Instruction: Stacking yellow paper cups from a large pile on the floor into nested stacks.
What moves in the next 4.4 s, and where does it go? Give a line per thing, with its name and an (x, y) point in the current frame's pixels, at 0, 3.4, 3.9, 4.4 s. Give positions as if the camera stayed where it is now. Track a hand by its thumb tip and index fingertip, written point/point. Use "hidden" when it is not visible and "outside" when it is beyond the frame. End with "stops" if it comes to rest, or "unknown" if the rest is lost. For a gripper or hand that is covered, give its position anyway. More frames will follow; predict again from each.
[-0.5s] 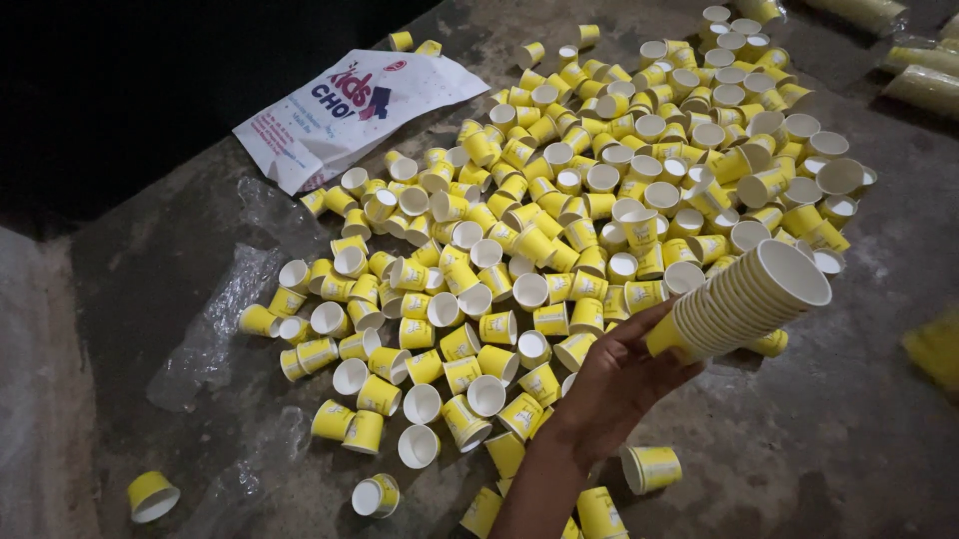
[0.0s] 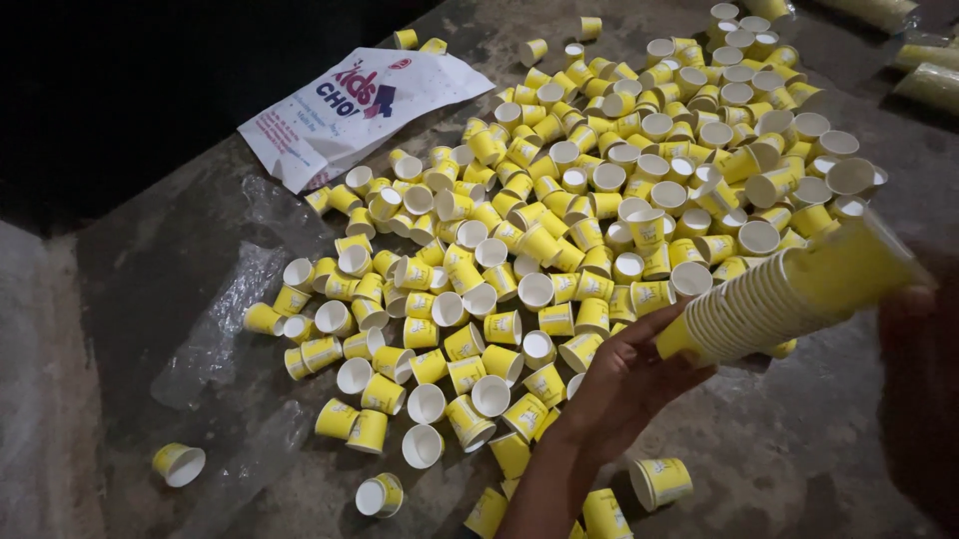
stack of nested yellow paper cups: (742, 313) (738, 309) (715, 317) (707, 329)
left hand: (682, 351)/(695, 306) (687, 366)/(694, 312) (665, 364)/(668, 326) (670, 376)/(665, 333)

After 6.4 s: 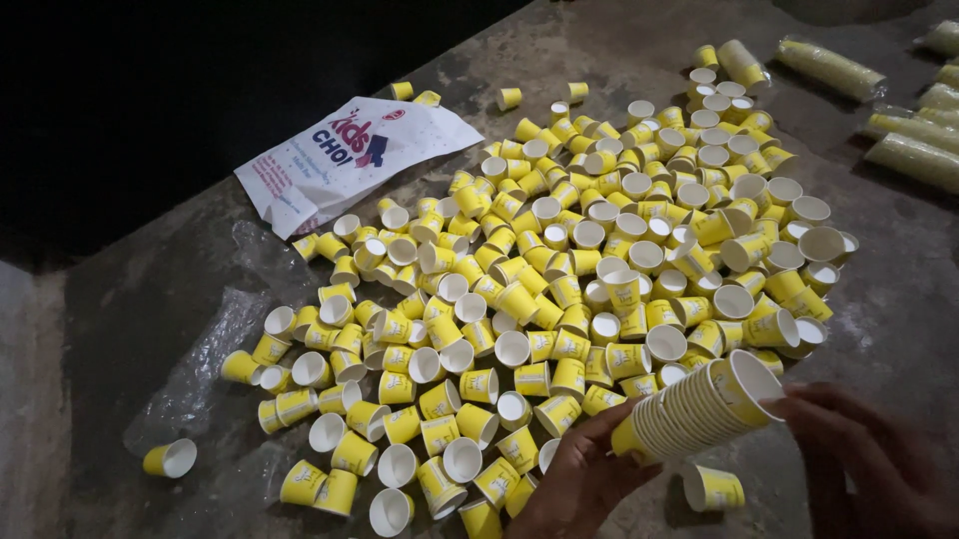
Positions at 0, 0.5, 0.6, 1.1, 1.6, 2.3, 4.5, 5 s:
stack of nested yellow paper cups: (686, 413) (689, 408) (682, 401) (675, 396) (676, 393) (682, 398) (715, 431) (724, 432)
yellow paper cup: hidden hidden hidden (711, 510) (715, 524) (850, 402) (812, 404) (795, 409)
left hand: (630, 440)/(644, 402) (645, 458)/(647, 404) (638, 453)/(642, 401) (632, 455)/(633, 397) (643, 457)/(638, 396) (644, 457)/(642, 398) (669, 479)/(676, 415) (671, 481)/(679, 420)
right hand: (796, 424)/(786, 403) (781, 430)/(782, 400) (782, 430)/(806, 391) outside/(706, 490) (716, 538)/(687, 479) (836, 438)/(873, 397) (868, 447)/(861, 430) (839, 458)/(840, 416)

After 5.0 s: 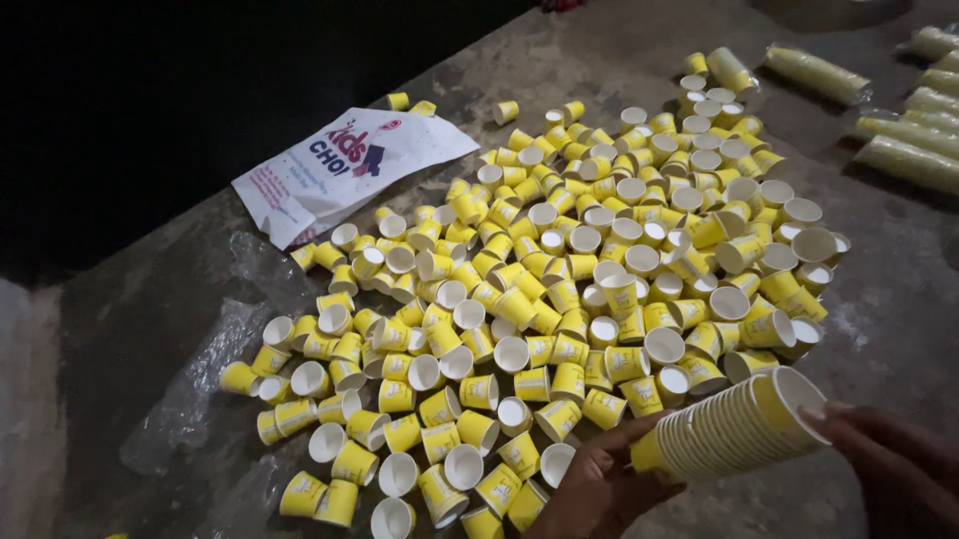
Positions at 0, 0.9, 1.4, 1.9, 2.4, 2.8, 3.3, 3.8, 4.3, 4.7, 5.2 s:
stack of nested yellow paper cups: (719, 431) (719, 417) (717, 399) (721, 395) (726, 406) (714, 421) (689, 406) (695, 412) (689, 411) (690, 419) (690, 420)
left hand: (669, 481)/(675, 421) (669, 478)/(669, 415) (666, 457)/(667, 398) (658, 446)/(665, 392) (660, 460)/(666, 408) (644, 465)/(654, 421) (652, 463)/(654, 415) (643, 466)/(648, 414) (643, 468)/(647, 413) (640, 470)/(643, 419) (639, 475)/(644, 423)
right hand: (833, 454)/(832, 412) (852, 435)/(871, 404) (833, 449)/(841, 431) (812, 449)/(849, 417) (793, 469)/(829, 442) outside/(714, 493) (696, 525)/(716, 466) (719, 507)/(747, 452) (726, 509)/(757, 454) (727, 515)/(762, 462) (734, 511)/(767, 459)

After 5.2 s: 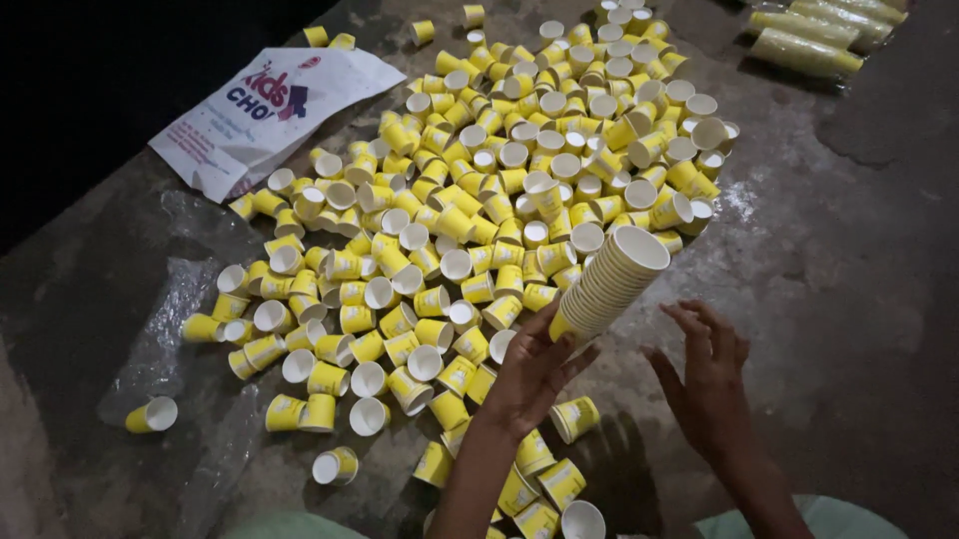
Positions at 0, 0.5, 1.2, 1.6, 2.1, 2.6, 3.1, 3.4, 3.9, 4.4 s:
stack of nested yellow paper cups: (608, 286) (604, 289) (603, 282) (599, 284) (603, 278) (604, 277) (602, 277) (608, 279) (621, 283) (628, 289)
yellow paper cup: hidden hidden hidden hidden hidden hidden (637, 427) (747, 339) (770, 223) (683, 235)
right hand: (648, 353)/(669, 305) (632, 384)/(634, 351) (613, 496)/(614, 491) (625, 526)/(618, 518) (624, 527)/(620, 521) (619, 508)/(611, 500) (676, 450)/(673, 440) (774, 378)/(785, 362) (809, 262)/(820, 255) (741, 266)/(724, 234)

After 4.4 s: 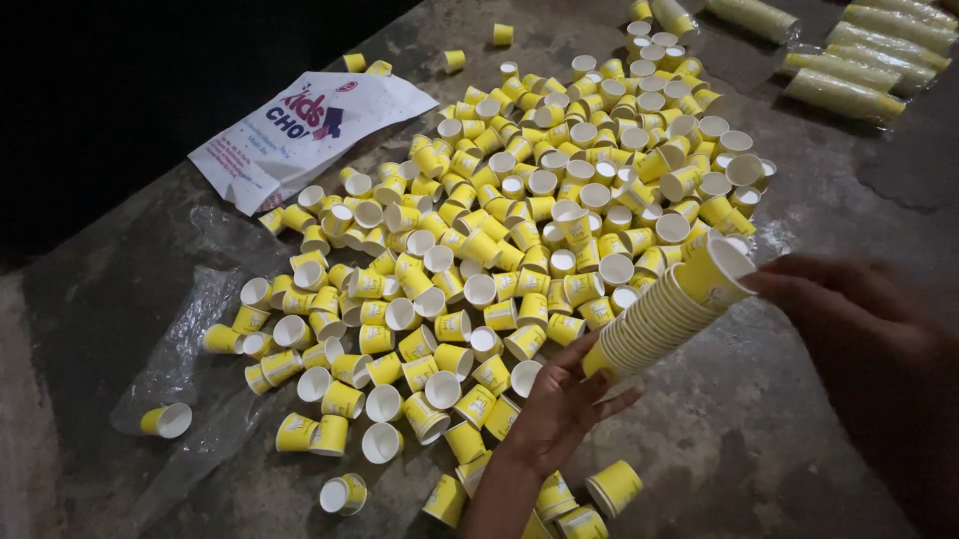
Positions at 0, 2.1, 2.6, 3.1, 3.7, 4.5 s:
stack of nested yellow paper cups: (655, 325) (651, 319) (656, 323) (670, 331) stops
yellow paper cup: hidden hidden (759, 423) (818, 272) (742, 301) hidden
left hand: (609, 373)/(615, 332) (590, 356)/(610, 328) (610, 375)/(617, 333) (618, 379)/(626, 334) (625, 396)/(630, 339) (619, 384)/(627, 339)

